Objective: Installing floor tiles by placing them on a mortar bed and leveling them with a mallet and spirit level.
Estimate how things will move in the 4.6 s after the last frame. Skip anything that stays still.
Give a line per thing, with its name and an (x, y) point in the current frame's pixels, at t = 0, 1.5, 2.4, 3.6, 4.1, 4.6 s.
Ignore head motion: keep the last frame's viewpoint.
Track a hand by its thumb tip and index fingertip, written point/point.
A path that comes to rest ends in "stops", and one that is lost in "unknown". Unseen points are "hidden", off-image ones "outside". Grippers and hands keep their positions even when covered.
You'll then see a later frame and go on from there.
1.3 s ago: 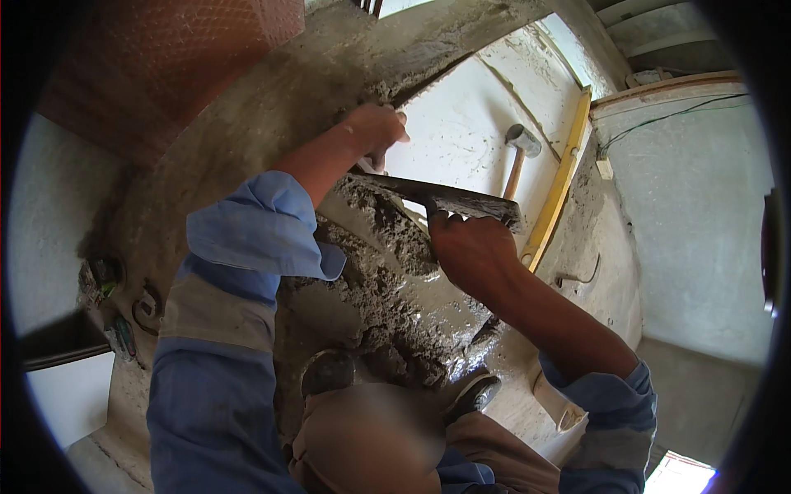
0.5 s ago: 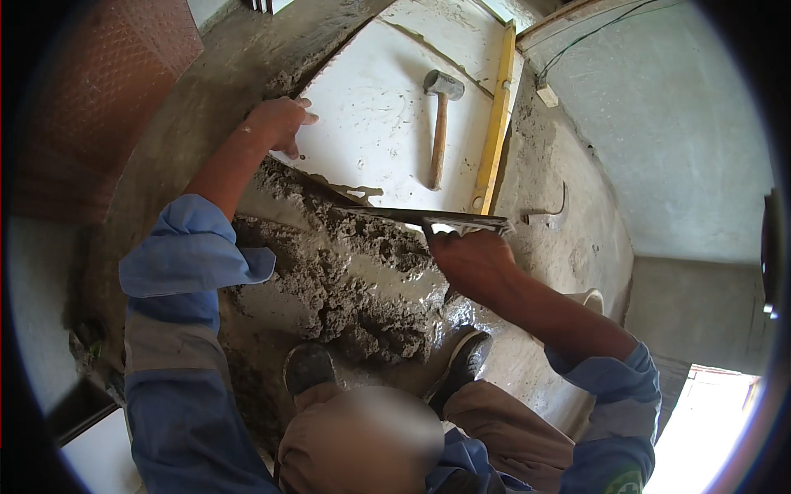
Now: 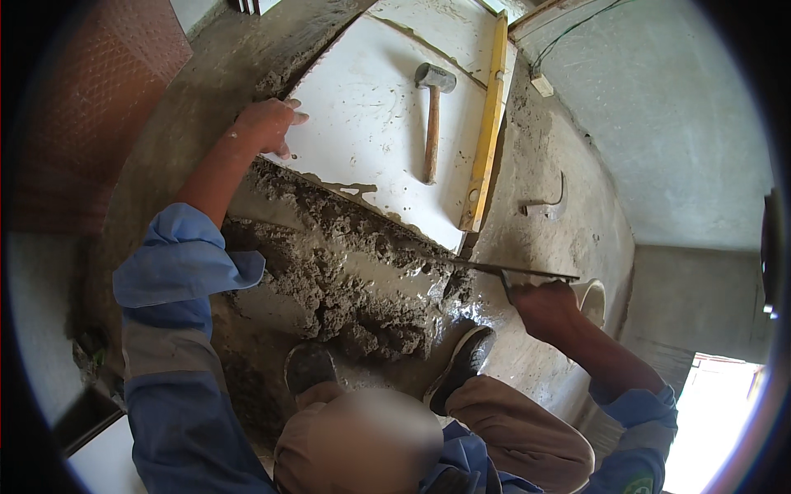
flat steel trowel: (509, 273) (406, 221) (313, 176) (549, 317) (496, 332) (522, 329)
left hand: (279, 156)/(304, 116) (285, 149)/(300, 122) (294, 140)/(297, 128) (288, 142)/(282, 117) (316, 175)/(314, 127) (387, 184)/(370, 120)
right hand: (528, 305)/(515, 288) (446, 263)/(442, 256) (384, 218)/(369, 197) (546, 360)/(545, 342) (491, 350)/(503, 349) (423, 167)/(436, 141)

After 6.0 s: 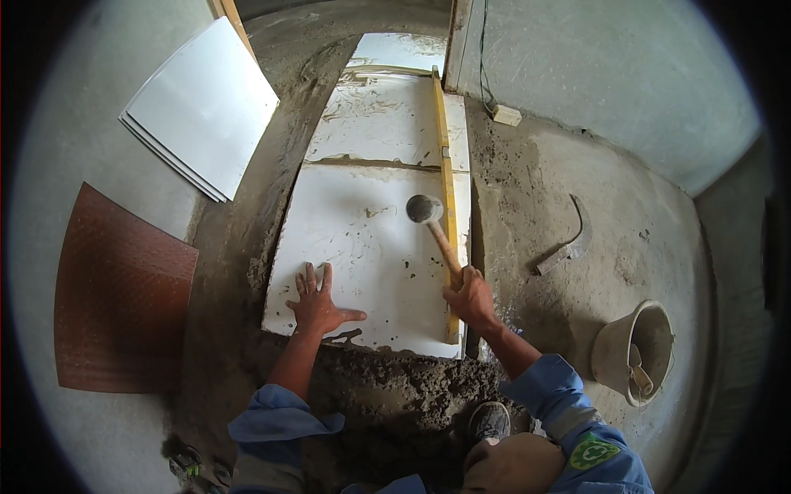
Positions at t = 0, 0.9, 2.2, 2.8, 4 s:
rubber mallet with wooden handle: (435, 230) (400, 242) (301, 222) (314, 216) (307, 294)
right hand: (445, 289)/(461, 283) (424, 297)/(439, 290) (340, 272)/(346, 262) (345, 260)/(361, 259) (342, 325)/(360, 321)

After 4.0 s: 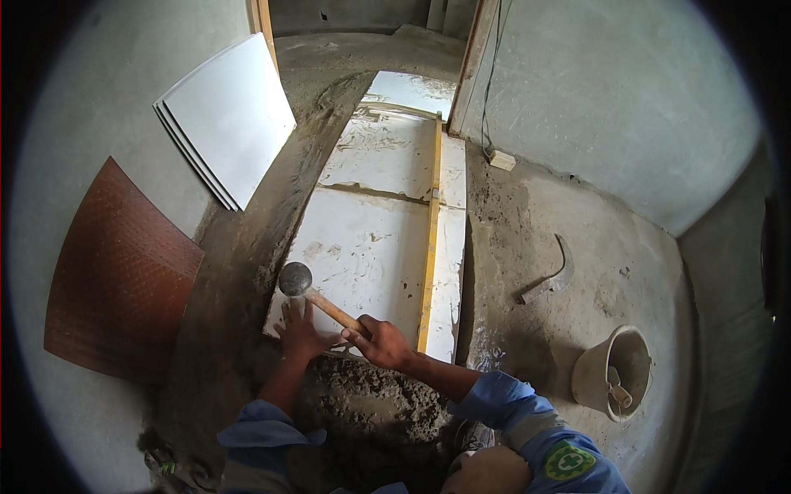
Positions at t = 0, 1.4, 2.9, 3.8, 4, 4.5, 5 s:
rubber mallet with wooden handle: (316, 299) (355, 293) (402, 318) (408, 290) (456, 239) (467, 196) (377, 160)
left hand: (344, 340)/(303, 300) (347, 340)/(289, 308) (375, 327)/(359, 295) (363, 319)/(352, 299) (367, 341)/(343, 300) (359, 352)/(333, 306) (366, 343)/(345, 307)
right hand: (345, 332)/(359, 332) (358, 340)/(365, 340) (409, 370)/(421, 375) (423, 352)/(431, 351) (458, 296)/(470, 303) (470, 231)/(475, 212) (389, 198)/(394, 177)

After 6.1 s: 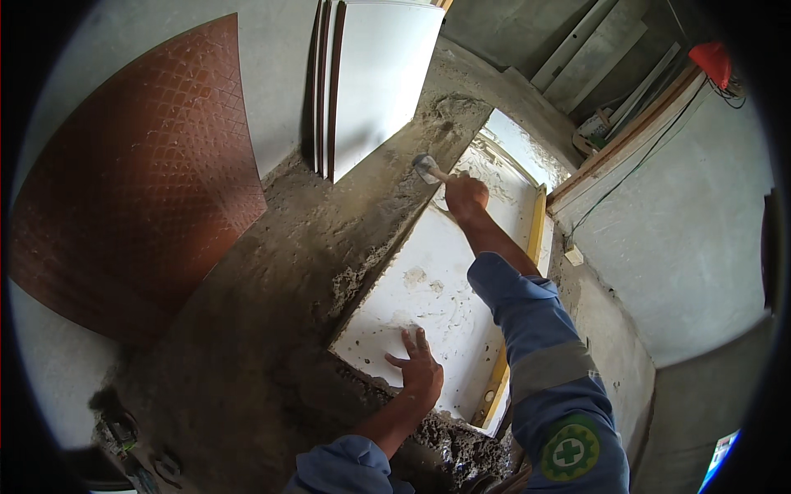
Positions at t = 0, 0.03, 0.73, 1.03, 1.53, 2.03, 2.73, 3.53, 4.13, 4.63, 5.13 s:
rubber mallet with wooden handle: (434, 172) (433, 171) (432, 175) (430, 178) (431, 183) (481, 217) (495, 274) (482, 305) (502, 276) (516, 250) (488, 243)
right hand: (452, 184)/(456, 182) (450, 184)/(454, 182) (437, 192)/(441, 189) (434, 191)/(438, 185) (439, 190)/(443, 186) (502, 263)/(507, 246) (476, 335)/(482, 334) (468, 355)/(470, 359) (475, 323)/(475, 329) (487, 310)/(485, 315) (465, 297)/(467, 302)

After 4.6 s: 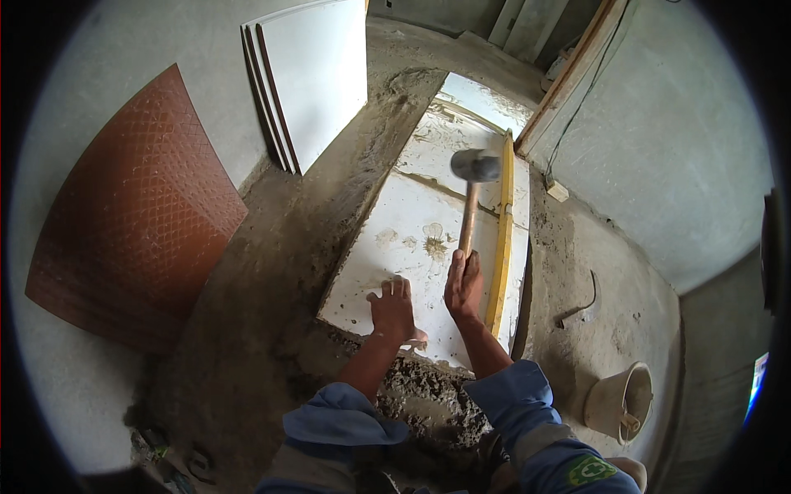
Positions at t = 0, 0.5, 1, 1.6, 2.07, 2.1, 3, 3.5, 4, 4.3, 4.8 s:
rubber mallet with wooden handle: (472, 189) (451, 192) (457, 207) (477, 330) (457, 341) (463, 348) (431, 301) (439, 279) (474, 231) (468, 225) (465, 219)
left hand: (422, 340)/(401, 283) (424, 329)/(399, 270) (424, 329)/(399, 269) (415, 329)/(393, 268) (413, 326)/(393, 266) (413, 326)/(393, 266) (385, 313)/(376, 266) (394, 312)/(381, 263) (416, 306)/(383, 253) stops
right hand: (458, 252)/(461, 259) (441, 247)/(447, 253) (453, 275)/(459, 282) (456, 389)/(465, 385) (446, 400)/(454, 401) (447, 402)/(455, 402) (439, 358)/(448, 362) (444, 337)/(451, 345) (455, 291)/(458, 298) (451, 282)/(455, 289) (451, 278)/(455, 287)

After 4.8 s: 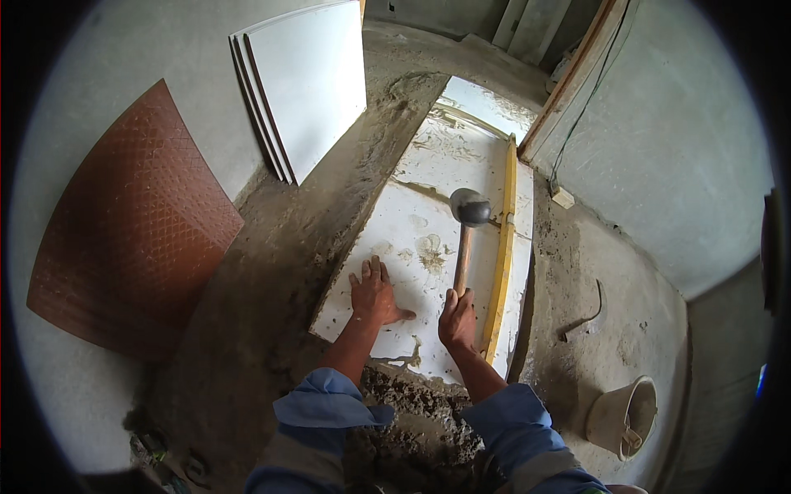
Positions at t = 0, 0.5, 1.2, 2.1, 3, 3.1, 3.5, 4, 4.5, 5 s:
rubber mallet with wooden handle: (466, 230) (459, 213) (557, 276) (524, 288) (519, 277) (521, 278) (537, 272) (521, 274) (513, 285) (507, 322)
left hand: (412, 316)/(378, 263) (407, 317)/(374, 259) (466, 278)/(464, 254) unknown
right hand: (451, 291)/(455, 300) (466, 278)/(470, 284) (547, 327)/(538, 336) (525, 333)/(525, 339) (519, 325)/(523, 331) (518, 327)/(520, 335) (534, 322)/(528, 335) (513, 324)/(516, 329) (508, 338)/(510, 342) (500, 375)/(495, 378)

